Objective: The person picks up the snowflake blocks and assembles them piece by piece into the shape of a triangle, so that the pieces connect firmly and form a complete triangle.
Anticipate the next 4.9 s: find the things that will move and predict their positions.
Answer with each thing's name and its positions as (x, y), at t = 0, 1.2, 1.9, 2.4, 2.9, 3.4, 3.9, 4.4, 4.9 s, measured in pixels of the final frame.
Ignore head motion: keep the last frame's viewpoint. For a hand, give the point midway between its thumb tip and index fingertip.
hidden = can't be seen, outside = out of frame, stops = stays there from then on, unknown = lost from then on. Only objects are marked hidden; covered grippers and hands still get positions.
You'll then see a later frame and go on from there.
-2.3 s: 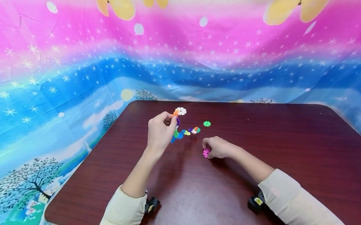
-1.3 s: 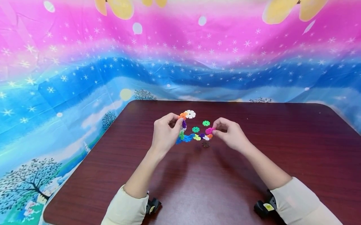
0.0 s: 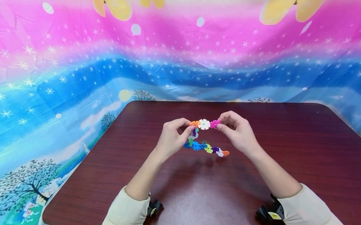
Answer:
multicolored snowflake block chain: (191, 141) (188, 142) (172, 135) (167, 134) (165, 134) (168, 134) (170, 136) (180, 139) (184, 139)
pink snowflake block: (214, 124) (211, 124) (191, 112) (185, 109) (182, 109) (185, 111) (190, 115) (202, 123) (206, 124)
brown snowflake block: (204, 143) (204, 143) (204, 143) (204, 143) (204, 144) (208, 146) (214, 142) (216, 127) (216, 124)
left hand: (196, 129) (194, 128) (177, 118) (171, 117) (169, 117) (172, 118) (175, 122) (185, 127) (189, 129)
right hand: (220, 124) (216, 125) (212, 133) (207, 141) (207, 145) (212, 145) (216, 143) (221, 127) (220, 123)

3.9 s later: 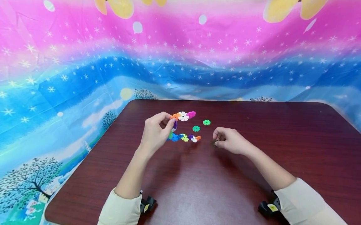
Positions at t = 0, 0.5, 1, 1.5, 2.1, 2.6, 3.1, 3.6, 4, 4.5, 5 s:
multicolored snowflake block chain: (171, 136) (181, 138) (185, 139) (186, 137) (186, 138) (179, 138) (169, 137) (166, 137) (166, 137) (171, 137) (174, 139)
pink snowflake block: (192, 114) (204, 122) (208, 123) (208, 123) (206, 121) (201, 118) (189, 116) (185, 115) (185, 115) (190, 116) (193, 118)
brown snowflake block: (215, 142) (218, 127) (219, 123) (216, 123) (213, 120) (207, 118) (196, 115) (192, 114) (192, 114) (198, 115) (201, 118)
light green snowflake block: (206, 122) (206, 122) (206, 122) (206, 122) (206, 122) (206, 122) (206, 122) (206, 122) (210, 122) (213, 117) (215, 117)
left hand: (177, 121) (187, 127) (191, 128) (191, 128) (191, 128) (185, 126) (173, 125) (169, 124) (169, 123) (174, 124) (177, 126)
right hand: (218, 142) (223, 126) (222, 123) (219, 123) (217, 120) (213, 118) (209, 118) (208, 121) (214, 120) (217, 115) (219, 117)

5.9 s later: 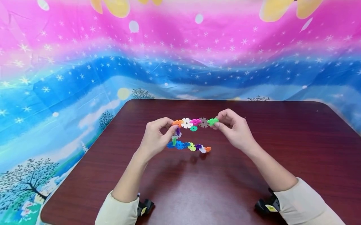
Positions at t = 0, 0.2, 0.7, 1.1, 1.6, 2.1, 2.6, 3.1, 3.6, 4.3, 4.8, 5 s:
multicolored snowflake block chain: (175, 141) (175, 141) (175, 141) (169, 141) (164, 141) (163, 143) (163, 144) (164, 143) (165, 142) (168, 141) stops
pink snowflake block: (196, 122) (195, 122) (195, 122) (189, 121) (183, 120) (183, 122) (183, 123) (184, 122) (184, 122) (188, 121) stops
brown snowflake block: (204, 122) (203, 122) (202, 122) (196, 121) (190, 120) (189, 122) (190, 123) (191, 122) (192, 121) stops
light green snowflake block: (213, 122) (211, 122) (210, 121) (204, 120) (198, 119) (196, 121) (197, 121) (198, 122) (198, 120) (203, 120) stops
teal green snowflake block: (193, 129) (193, 129) (193, 129) (193, 129) (193, 129) (193, 129) (192, 129) (197, 128) (209, 117) (209, 119) (206, 120) (204, 120)
left hand: (179, 129) (180, 129) (179, 128) (173, 127) (167, 128) (167, 130) (167, 130) (169, 130) (169, 129) stops
right hand: (218, 123) (217, 123) (214, 121) (210, 113) (198, 122) (196, 124) (197, 128) (202, 125) (215, 116) (215, 117) (212, 118) (211, 118)

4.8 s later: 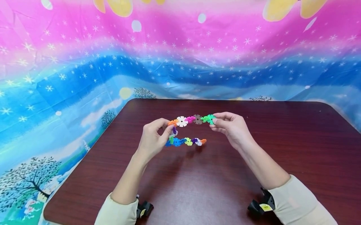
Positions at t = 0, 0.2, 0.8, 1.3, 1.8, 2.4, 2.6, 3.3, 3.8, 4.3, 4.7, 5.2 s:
multicolored snowflake block chain: (172, 140) (171, 138) (184, 146) (192, 154) (186, 149) (190, 148) (194, 145) (200, 140) (197, 149) (190, 149) stops
light green snowflake block: (206, 119) (204, 118) (204, 117) (206, 118) (198, 112) (197, 113) (198, 116) (201, 120) stops
teal green snowflake block: (211, 119) (209, 119) (212, 115) (213, 114) (203, 106) (202, 107) (203, 110) (206, 116) (211, 119) stops
left hand: (176, 128) (174, 128) (196, 115) (207, 119) (198, 112) (197, 113) (197, 115) (201, 120) (206, 122) (204, 119) stops
right hand: (215, 118) (214, 117) (217, 113) (221, 111) (237, 128) (230, 124) (231, 117) (232, 109) (224, 115) (220, 116) stops

